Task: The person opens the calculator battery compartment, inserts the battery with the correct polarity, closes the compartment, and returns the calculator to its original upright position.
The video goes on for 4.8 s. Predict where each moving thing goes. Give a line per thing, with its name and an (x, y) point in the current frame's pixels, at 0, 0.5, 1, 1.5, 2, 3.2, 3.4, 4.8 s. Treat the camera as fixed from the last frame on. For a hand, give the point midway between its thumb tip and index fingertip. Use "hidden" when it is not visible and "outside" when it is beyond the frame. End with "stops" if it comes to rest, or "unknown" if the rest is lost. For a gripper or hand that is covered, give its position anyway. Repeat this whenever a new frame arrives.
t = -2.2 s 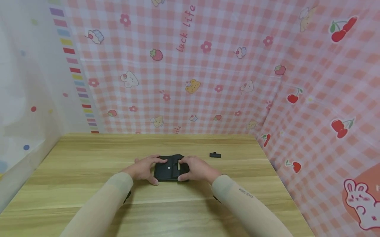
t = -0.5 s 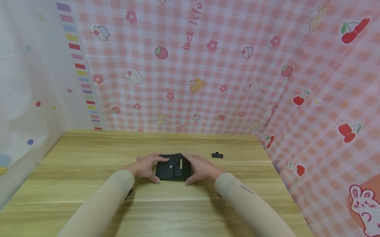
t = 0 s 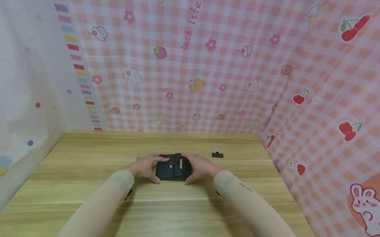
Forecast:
right hand: (182, 165) (182, 165) (183, 165) (182, 165) (182, 165) (183, 165) (183, 166) (212, 151)

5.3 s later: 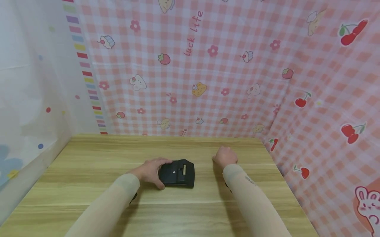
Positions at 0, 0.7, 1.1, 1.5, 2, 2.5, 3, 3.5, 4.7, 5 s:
small black battery cover: hidden hidden (215, 152) (208, 154) (192, 165) (188, 168) (188, 168) (186, 169) (183, 170) (183, 170)
right hand: (215, 154) (216, 157) (212, 151) (204, 154) (189, 164) (185, 168) (185, 169) (183, 169) stops

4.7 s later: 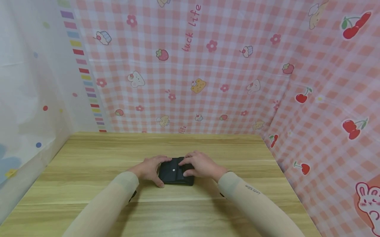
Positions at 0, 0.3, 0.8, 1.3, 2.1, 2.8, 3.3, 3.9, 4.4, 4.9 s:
right hand: (181, 168) (181, 167) (181, 166) (187, 157) (187, 159) stops

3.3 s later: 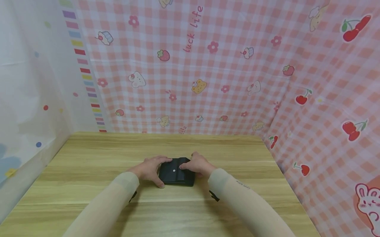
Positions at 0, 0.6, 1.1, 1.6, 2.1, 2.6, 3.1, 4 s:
right hand: (186, 159) (186, 159) (186, 159) (185, 161) (186, 169) stops

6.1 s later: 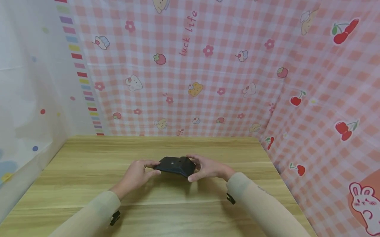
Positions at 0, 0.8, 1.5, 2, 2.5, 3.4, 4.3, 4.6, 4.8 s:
left hand: (161, 165) (160, 166) (160, 165) (161, 166) (164, 171) (167, 177) (167, 170) stops
right hand: (186, 163) (188, 161) (191, 156) stops

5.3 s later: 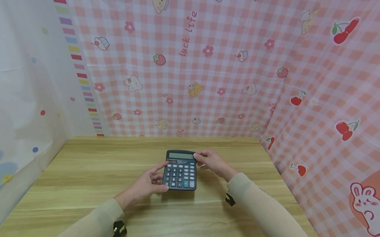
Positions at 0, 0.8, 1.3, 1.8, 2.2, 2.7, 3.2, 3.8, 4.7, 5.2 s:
black desktop calculator: (180, 170) (180, 169) (180, 168) (179, 168) (179, 168) (179, 167) (177, 161) (175, 155) (176, 158) (176, 159)
left hand: (168, 172) (168, 171) (168, 171) (168, 171) (167, 170) (168, 169) (166, 162) (166, 157) (167, 162) (167, 165)
right hand: (192, 155) (191, 156) (191, 159) (192, 162) (192, 168) (192, 167) (188, 161) (186, 156) (185, 161) (184, 163)

